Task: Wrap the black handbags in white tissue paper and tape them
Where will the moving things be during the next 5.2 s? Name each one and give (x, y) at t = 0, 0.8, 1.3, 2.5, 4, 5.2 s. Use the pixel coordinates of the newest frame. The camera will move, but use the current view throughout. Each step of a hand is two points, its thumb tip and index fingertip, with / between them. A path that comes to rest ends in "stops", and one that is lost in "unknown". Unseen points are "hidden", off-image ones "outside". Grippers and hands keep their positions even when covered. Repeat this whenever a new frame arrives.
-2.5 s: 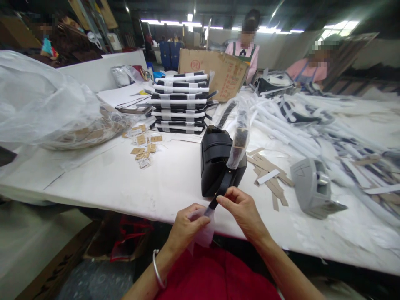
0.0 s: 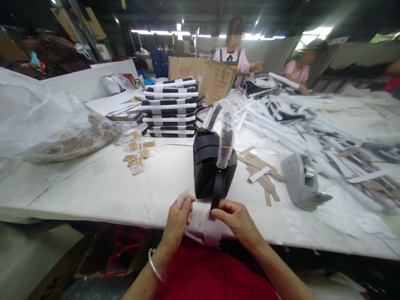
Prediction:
white tissue sleeve: (201, 223) (208, 229) (207, 229) (206, 254) (197, 240) (194, 245)
left hand: (193, 198)/(196, 202) (207, 220)/(213, 219) (200, 206)/(201, 209) (209, 232)/(205, 237) (198, 231)/(196, 234) (194, 233)/(191, 240)
right hand: (211, 211)/(212, 214) (215, 195)/(219, 203) (223, 199)/(223, 196) (217, 245)/(208, 235) (222, 208)/(221, 204) (207, 209)/(215, 218)

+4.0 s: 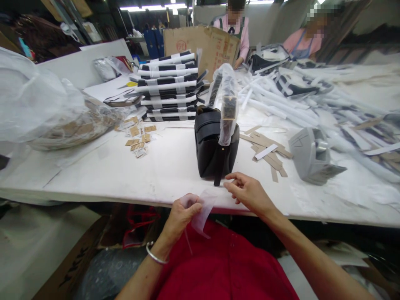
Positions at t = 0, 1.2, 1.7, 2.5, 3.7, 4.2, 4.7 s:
black handbag: (216, 144) (214, 144) (216, 142) (214, 135) (213, 134) (214, 137) (215, 142)
white tissue sleeve: (201, 212) (198, 217) (208, 208) (213, 174) (217, 168) (216, 168) (212, 186)
left hand: (202, 204)/(200, 208) (198, 206)/(195, 213) (209, 196)/(207, 201) (211, 153)/(209, 159) (214, 165)/(219, 156) (209, 183)/(215, 167) (210, 232)/(210, 234)
right hand: (226, 183)/(224, 180) (210, 182)/(218, 191) (213, 182)/(221, 189) (227, 163)/(222, 168) (217, 145)/(221, 160) stops

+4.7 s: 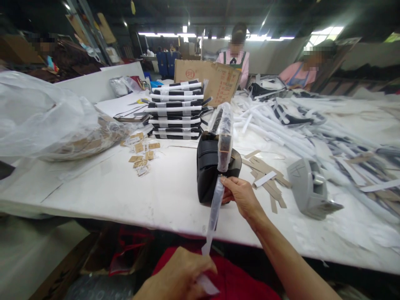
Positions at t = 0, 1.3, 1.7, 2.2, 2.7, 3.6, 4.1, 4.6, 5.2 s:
white tissue sleeve: (213, 217) (208, 204) (208, 206) (215, 215) (210, 221) (212, 233) (213, 231) (213, 227) (208, 230)
white tissue sleeve: (208, 286) (204, 185) (205, 186) (210, 188) (205, 192) (207, 193) (206, 197) (204, 196) (202, 193)
left hand: (209, 269)/(209, 272) (224, 189)/(215, 191) (225, 189)/(216, 192) (224, 190)/(221, 197) (221, 192)/(220, 199) (224, 198)/(221, 202) (219, 204)/(220, 205) unknown
right hand: (219, 177)/(222, 187) (335, 193)/(329, 201) (345, 194)/(341, 197) (305, 210)/(305, 215) (221, 186)/(232, 196) (224, 192)/(226, 199) (216, 191)/(217, 196) (219, 188)/(216, 190) (219, 188)/(217, 194)

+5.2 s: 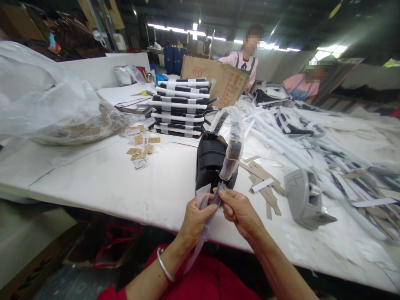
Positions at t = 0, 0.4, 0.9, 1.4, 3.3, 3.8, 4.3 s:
black handbag: (216, 167) (215, 165) (215, 165) (216, 164) (210, 177) (206, 190) (206, 186)
white tissue sleeve: (204, 232) (203, 240) (202, 240) (200, 231) (198, 208) (198, 208) hidden
white tissue sleeve: (202, 194) (205, 201) (206, 199) (203, 191) hidden (168, 227) (180, 211)
right hand: (221, 191)/(218, 196) (216, 198)/(223, 211) (220, 197)/(224, 205) (223, 197)/(228, 205) (232, 168)/(232, 169) (267, 161)/(261, 171) (244, 183)/(236, 184)

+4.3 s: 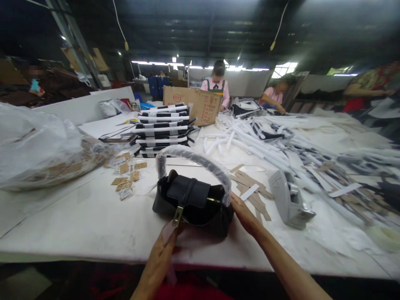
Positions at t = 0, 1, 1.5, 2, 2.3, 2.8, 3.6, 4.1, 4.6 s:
black handbag: (193, 204) (206, 191) (206, 191) (206, 191) (203, 190) (203, 189) (203, 188) (205, 188) (207, 184)
white tissue sleeve: (169, 238) (176, 259) (203, 253) (185, 265) (179, 268) (178, 271) (177, 272) (193, 250) (199, 217)
left hand: (176, 228)/(178, 218) (176, 219)/(189, 222) (209, 257)/(204, 264) (188, 249)/(184, 261) (182, 251)/(182, 260) (185, 256)/(185, 265) (182, 260)/(181, 269) (194, 249)/(194, 246) (200, 198)/(199, 204)
right hand: (227, 194)/(222, 197) (223, 226)/(222, 228) (202, 237)/(204, 246) (203, 233)/(203, 231) (191, 232)/(200, 241) (199, 228)/(200, 227) (198, 233)/(198, 232) (202, 225)/(201, 232) (213, 215)/(210, 218)

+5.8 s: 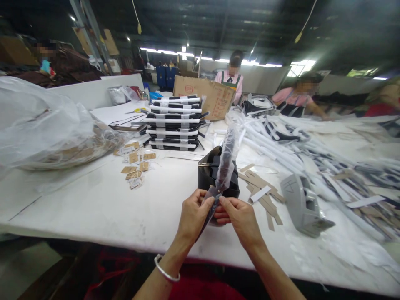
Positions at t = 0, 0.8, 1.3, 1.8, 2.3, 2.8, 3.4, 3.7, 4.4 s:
white tissue sleeve: (209, 207) (214, 198) (216, 195) (209, 223) (213, 223) (213, 206) (209, 219) (209, 220) (218, 196)
left hand: (212, 198)/(211, 201) (209, 196)/(210, 202) (212, 205)/(216, 198) (209, 204)/(215, 212) (211, 253)/(211, 248) (214, 211)/(216, 199) (214, 200)/(212, 208) (216, 198)/(211, 205) (215, 208)/(220, 198)
right hand: (219, 195)/(217, 205) (215, 194)/(216, 206) (215, 194)/(216, 203) (219, 190)/(223, 207) (222, 191)/(228, 209) (224, 197)/(220, 205) (217, 197)/(215, 204) (217, 197)/(216, 204) (218, 191)/(221, 205)

